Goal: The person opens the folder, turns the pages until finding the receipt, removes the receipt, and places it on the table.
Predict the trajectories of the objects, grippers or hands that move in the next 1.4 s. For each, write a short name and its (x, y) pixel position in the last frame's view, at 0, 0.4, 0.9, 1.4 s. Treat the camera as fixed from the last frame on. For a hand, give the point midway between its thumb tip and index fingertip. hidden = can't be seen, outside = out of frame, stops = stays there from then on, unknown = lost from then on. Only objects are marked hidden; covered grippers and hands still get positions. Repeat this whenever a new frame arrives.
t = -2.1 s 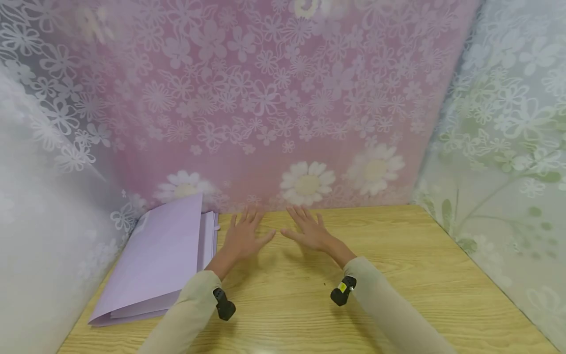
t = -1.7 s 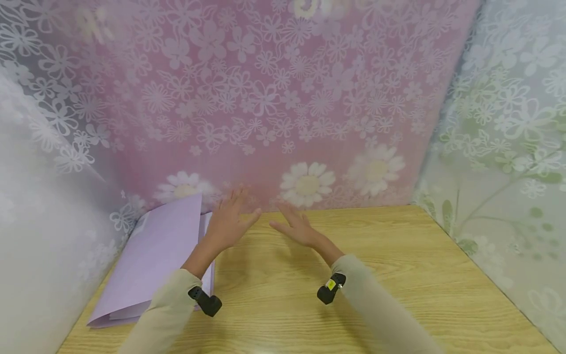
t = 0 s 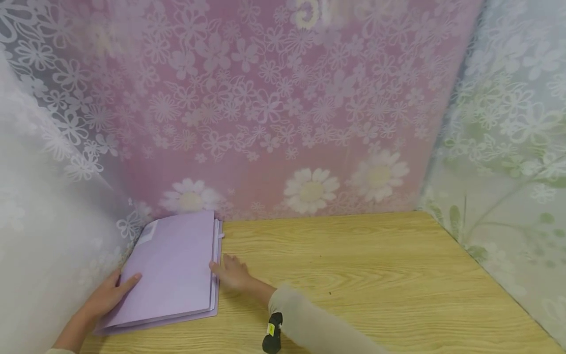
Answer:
purple folder: (170, 269) (171, 272) (180, 269) (216, 263)
left hand: (137, 268) (139, 271) (147, 271) (182, 266)
right hand: (225, 258) (221, 268) (231, 258) (268, 249)

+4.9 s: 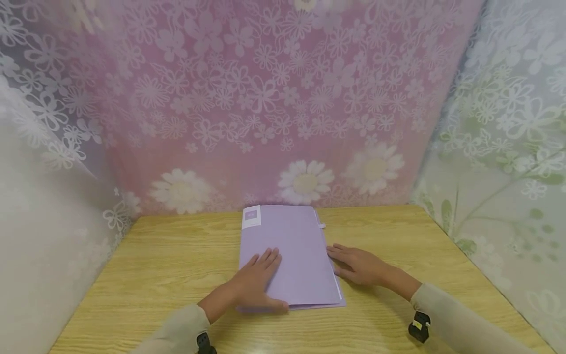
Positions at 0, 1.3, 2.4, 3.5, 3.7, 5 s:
purple folder: (287, 256) (279, 253) (245, 257) (249, 261) (249, 261) (248, 255)
left hand: (290, 277) (284, 239) (157, 250) (187, 272) (187, 271) (264, 243)

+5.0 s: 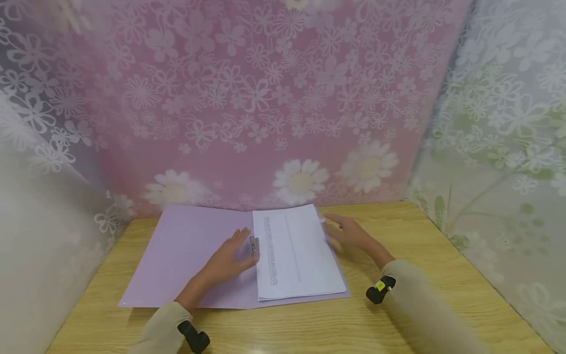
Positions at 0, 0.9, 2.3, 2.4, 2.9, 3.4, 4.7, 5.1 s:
white printed page: (294, 251) (294, 251) (292, 248) (292, 247) (292, 245) (293, 241) (282, 239) (274, 237)
left hand: (259, 243) (277, 263) stops
right hand: (330, 221) (320, 218) (318, 212) (319, 212) (319, 210) (318, 215) (293, 231) (287, 235)

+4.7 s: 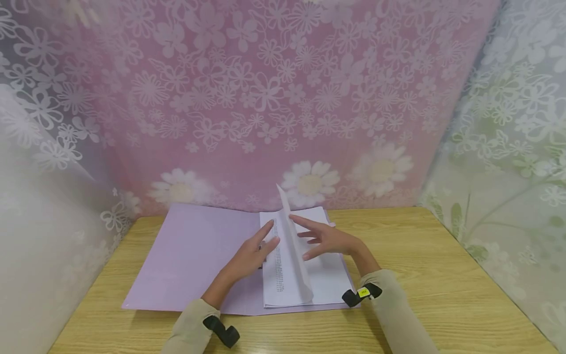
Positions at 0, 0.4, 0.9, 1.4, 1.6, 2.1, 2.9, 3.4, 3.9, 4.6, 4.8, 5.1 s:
white printed page: (294, 248) (287, 246) (278, 245) (274, 246) (271, 247) (256, 248) (245, 256) (243, 259) (237, 260) stops
left hand: (283, 228) (280, 222) (270, 219) (264, 227) (264, 230) (254, 236) (245, 245) (250, 257) (243, 258) unknown
right hand: (302, 235) (295, 239) (291, 241) (291, 241) (290, 241) (284, 243) (277, 252) (275, 255) (290, 247) (325, 229) stops

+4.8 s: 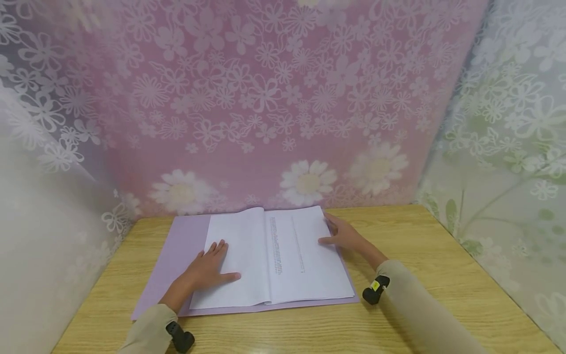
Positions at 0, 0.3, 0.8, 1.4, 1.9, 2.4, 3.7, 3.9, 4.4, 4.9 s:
white printed page: (306, 254) (306, 254) (305, 253) (306, 254) (306, 251) (303, 250) (292, 251) (290, 251) (288, 246) (280, 243)
right hand: (326, 226) (327, 226) (326, 227) (327, 227) (329, 218) (328, 222) (303, 241) (302, 242) (299, 246) (293, 248)

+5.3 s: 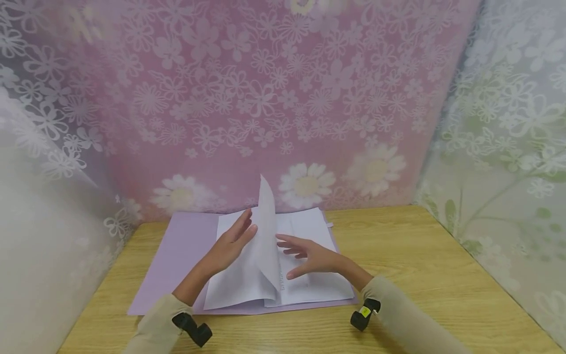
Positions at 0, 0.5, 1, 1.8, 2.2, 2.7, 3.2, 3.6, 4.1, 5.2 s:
white printed page: (267, 242) (252, 242) (241, 249) (238, 259) stops
left hand: (259, 217) (242, 217) (231, 225) (244, 259) (241, 264) stops
right hand: (286, 254) (282, 262) (280, 268) (278, 273) (282, 272) (291, 259) (314, 230) (324, 217) stops

